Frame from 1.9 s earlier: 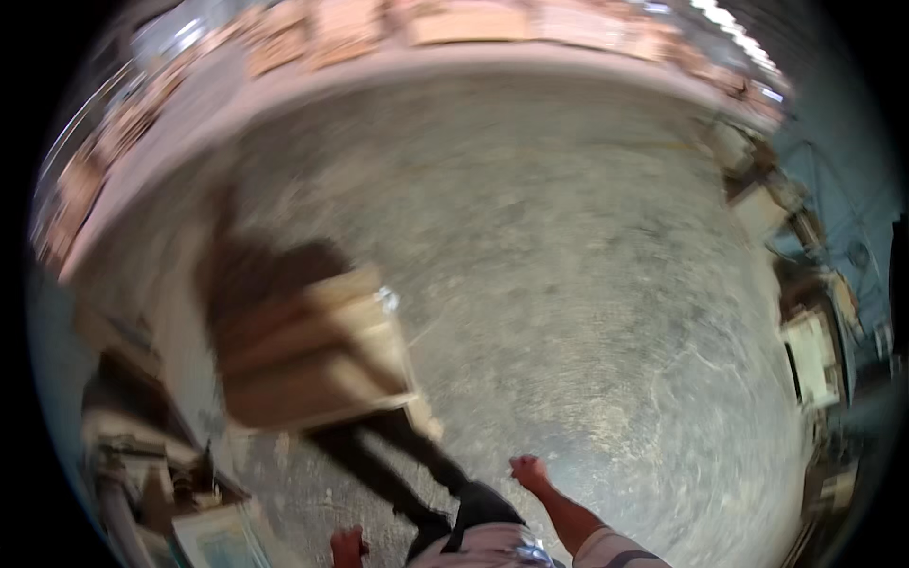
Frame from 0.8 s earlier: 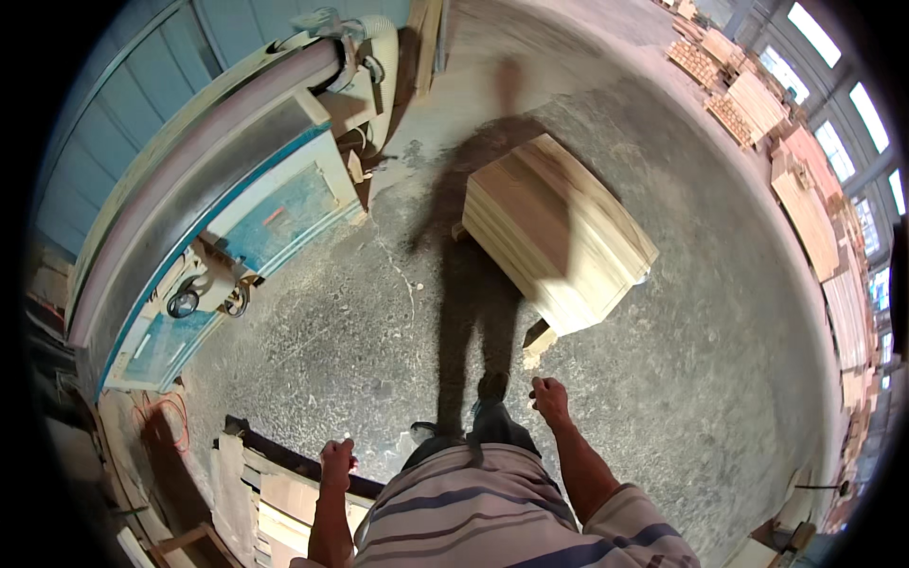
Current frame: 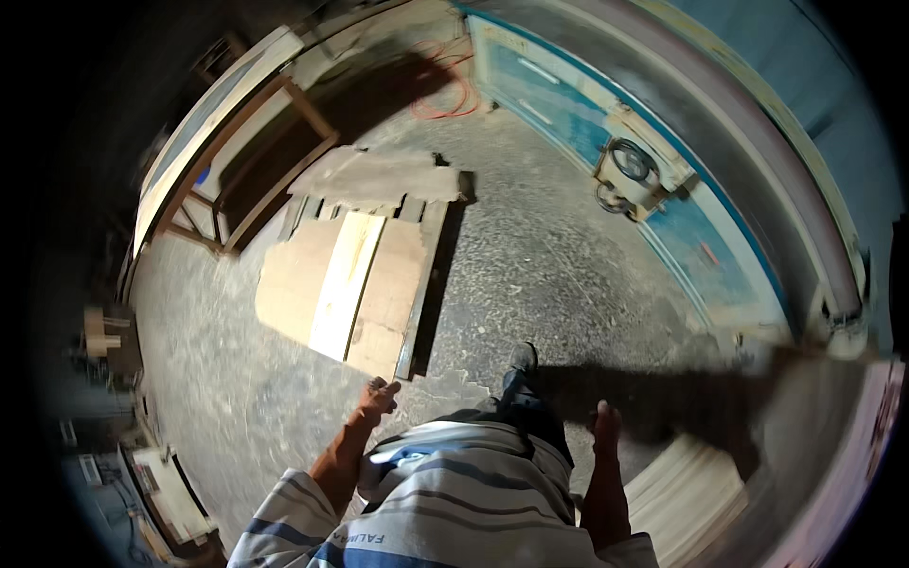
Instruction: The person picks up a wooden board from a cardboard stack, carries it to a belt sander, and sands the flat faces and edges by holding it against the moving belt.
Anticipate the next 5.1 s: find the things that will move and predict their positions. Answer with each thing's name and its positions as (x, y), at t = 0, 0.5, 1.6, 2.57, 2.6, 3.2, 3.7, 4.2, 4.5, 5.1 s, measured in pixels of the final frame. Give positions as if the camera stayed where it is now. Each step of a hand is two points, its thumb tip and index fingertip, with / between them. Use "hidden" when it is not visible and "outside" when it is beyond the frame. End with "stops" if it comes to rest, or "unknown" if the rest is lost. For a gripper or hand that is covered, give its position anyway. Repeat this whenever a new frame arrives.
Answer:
light wooden board with traced outline: (345, 284) (345, 284) (345, 284) (350, 276) (350, 278) (367, 291) (383, 311) (341, 299) (294, 301) (314, 306)
left hand: (398, 384)/(393, 392) (392, 380)/(386, 388) (417, 320)/(417, 336) (429, 280)/(420, 285) (429, 281)/(420, 285) (429, 277)/(422, 283) (431, 278)/(425, 285) (444, 286)/(440, 294) (392, 302)/(408, 306) (380, 290)/(385, 272)
right hand: (602, 404)/(597, 409) (559, 265)/(560, 274) (396, 191)/(403, 193) (362, 222)/(355, 213) (363, 223)/(356, 214) (402, 237)/(401, 225) (429, 252)/(433, 246) (382, 246)/(389, 241) (328, 249)/(339, 242) (313, 184)/(307, 174)

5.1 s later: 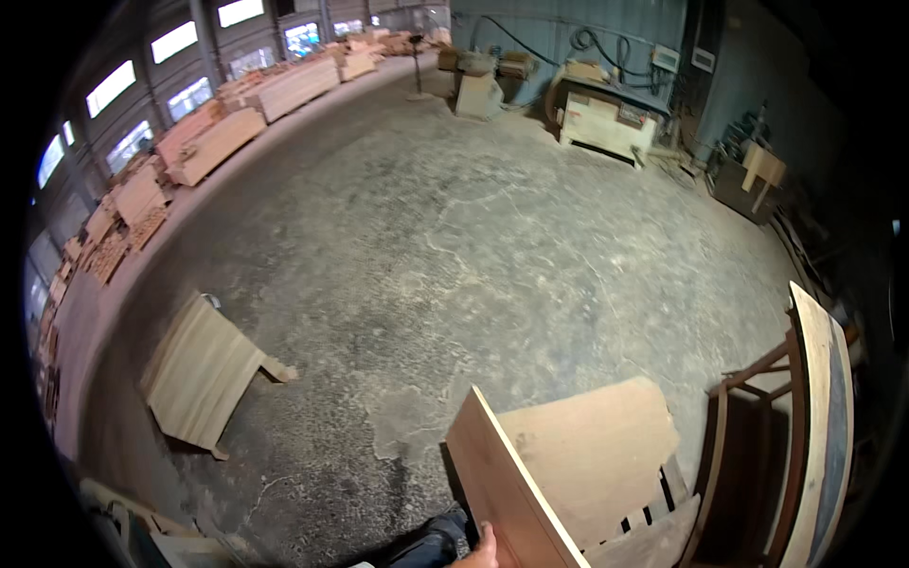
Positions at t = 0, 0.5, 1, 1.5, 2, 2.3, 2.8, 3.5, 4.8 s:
light wooden board with traced outline: (508, 490) (375, 461) (277, 457) (235, 488) (167, 526) (158, 565) outside outside outside
left hand: (486, 518)/(501, 530) (337, 474)/(369, 458) (236, 476)/(250, 459) (186, 491)/(200, 481) (153, 522)/(150, 504) unknown
right hand: outside outside (480, 535)/(505, 509) (390, 475)/(383, 467) (274, 407)/(279, 412) (252, 405)/(249, 419) (198, 460)/(201, 460) (147, 537)/(155, 535) (158, 546)/(158, 543)

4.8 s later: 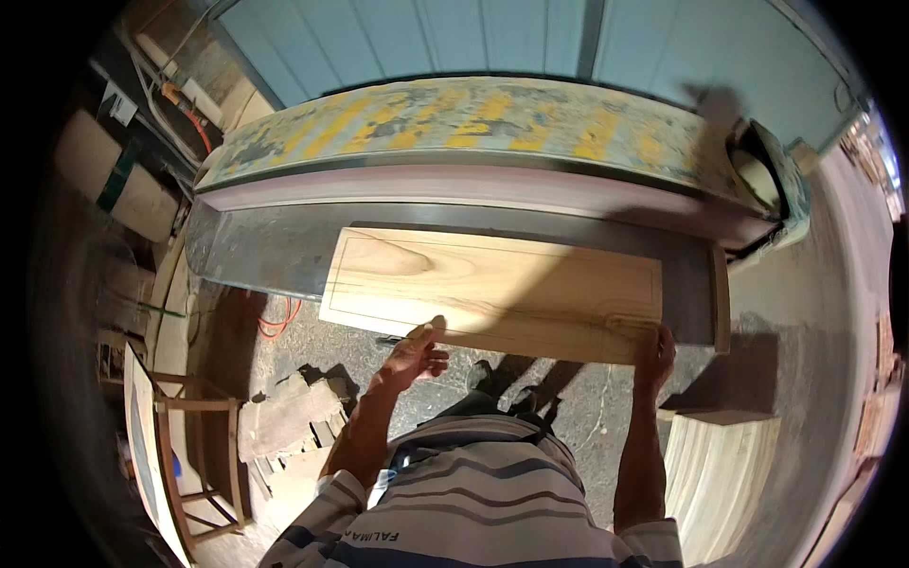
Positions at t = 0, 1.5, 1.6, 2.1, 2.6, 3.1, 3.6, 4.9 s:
light wooden board with traced outline: (497, 294) (510, 259) (508, 258) (447, 246) (486, 246) (525, 258) (554, 260) (524, 259)
left hand: (423, 332)/(437, 334) (334, 276)/(320, 275) (331, 276)/(317, 275) (300, 266)/(304, 275) (364, 224)/(364, 232) (376, 221)/(373, 225) (380, 224)/(374, 224) (357, 277)/(347, 275)
right hand: (652, 334)/(657, 330) (660, 288)/(656, 293) (656, 287)/(653, 293) (583, 275)/(589, 277) (610, 274)/(611, 280) (651, 281)/(647, 288) (685, 284)/(678, 291) (678, 289)/(665, 295)

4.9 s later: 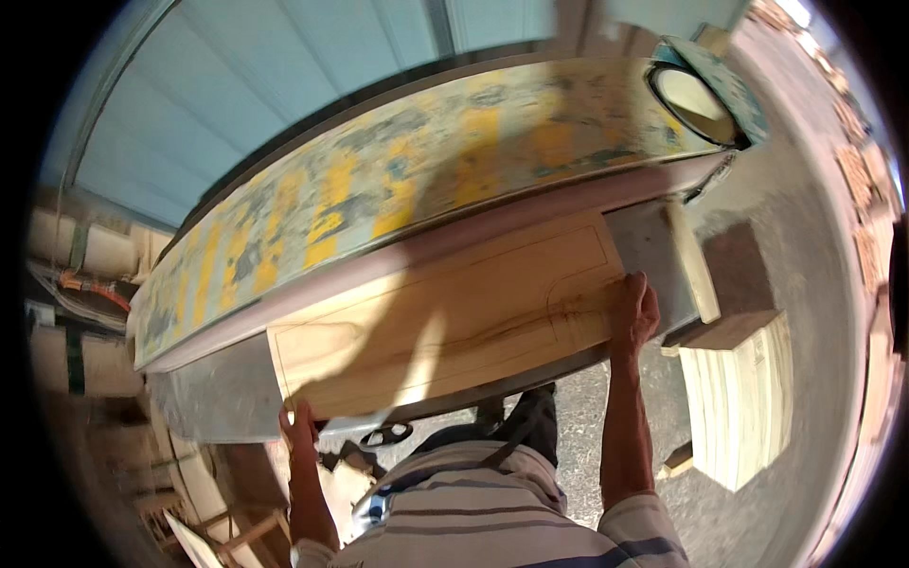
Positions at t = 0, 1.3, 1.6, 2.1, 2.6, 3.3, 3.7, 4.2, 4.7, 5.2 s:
light wooden board with traced outline: (452, 318) (480, 314) (456, 316) (434, 371) (453, 366) (458, 359) (424, 371) (373, 401) (401, 380) (455, 361)
left hand: (303, 401)/(295, 398) (313, 403)/(304, 401) (295, 403)/(288, 400) (293, 466)/(290, 456) (269, 394)/(271, 387) (235, 406)/(243, 386) (248, 411)/(253, 394) (234, 439)/(244, 408) (277, 422)/(263, 399) (304, 391)/(303, 400)
right hand: (640, 277)/(626, 284) (661, 271)/(651, 272) (627, 280)/(623, 283) (583, 339)/(586, 333) (580, 328)/(583, 326) (666, 283)/(643, 270) (669, 287)/(670, 263) (716, 278)/(700, 255) (696, 292)/(685, 269) (646, 273)/(648, 292)

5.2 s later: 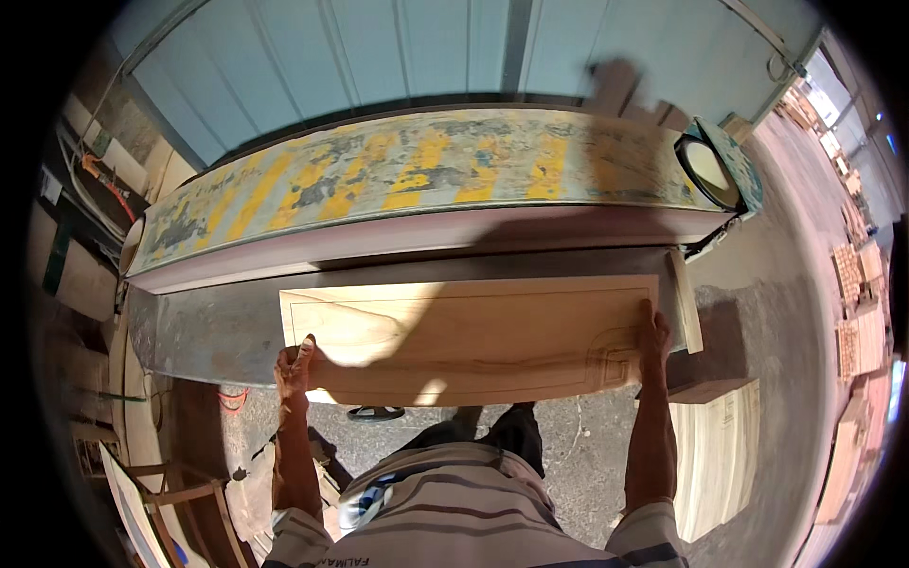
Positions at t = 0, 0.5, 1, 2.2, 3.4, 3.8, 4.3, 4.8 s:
light wooden board with traced outline: (472, 342) (484, 336) (512, 331) (485, 315) (422, 311) (438, 304) (515, 304) (461, 305)
left hand: (308, 341)/(301, 352) (302, 369)/(294, 360) (388, 361)/(383, 354) (390, 361)/(366, 368) (258, 367)/(263, 368) (266, 355)/(265, 367) (308, 342)/(305, 353) (316, 342)/(313, 351)
right hand: (648, 302)/(645, 322) (614, 340)/(633, 321) (606, 385)/(623, 354) (619, 354)/(628, 326) (544, 335)/(568, 320) (575, 315)/(591, 317) (639, 307)/(643, 312) (588, 311)/(593, 316)

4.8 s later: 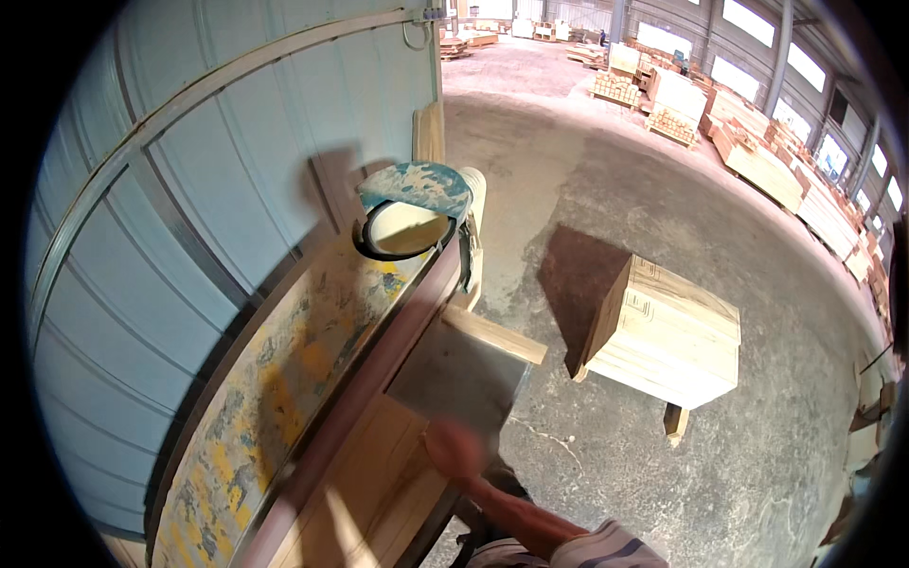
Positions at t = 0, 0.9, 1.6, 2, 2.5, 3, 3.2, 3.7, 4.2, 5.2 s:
light wooden board with traced outline: (355, 511) (362, 495) (388, 467) (388, 470) (366, 492) (394, 525) (398, 522) (387, 490) (388, 510) (370, 561)
right hand: (426, 433)/(436, 429) (435, 412)/(446, 413) (455, 385)/(463, 379) (457, 382)/(467, 376) (444, 410)/(454, 398) (460, 455)/(464, 438) (455, 450)/(461, 434) (469, 389)/(462, 385) (489, 367)/(480, 365) (508, 328)/(500, 316)

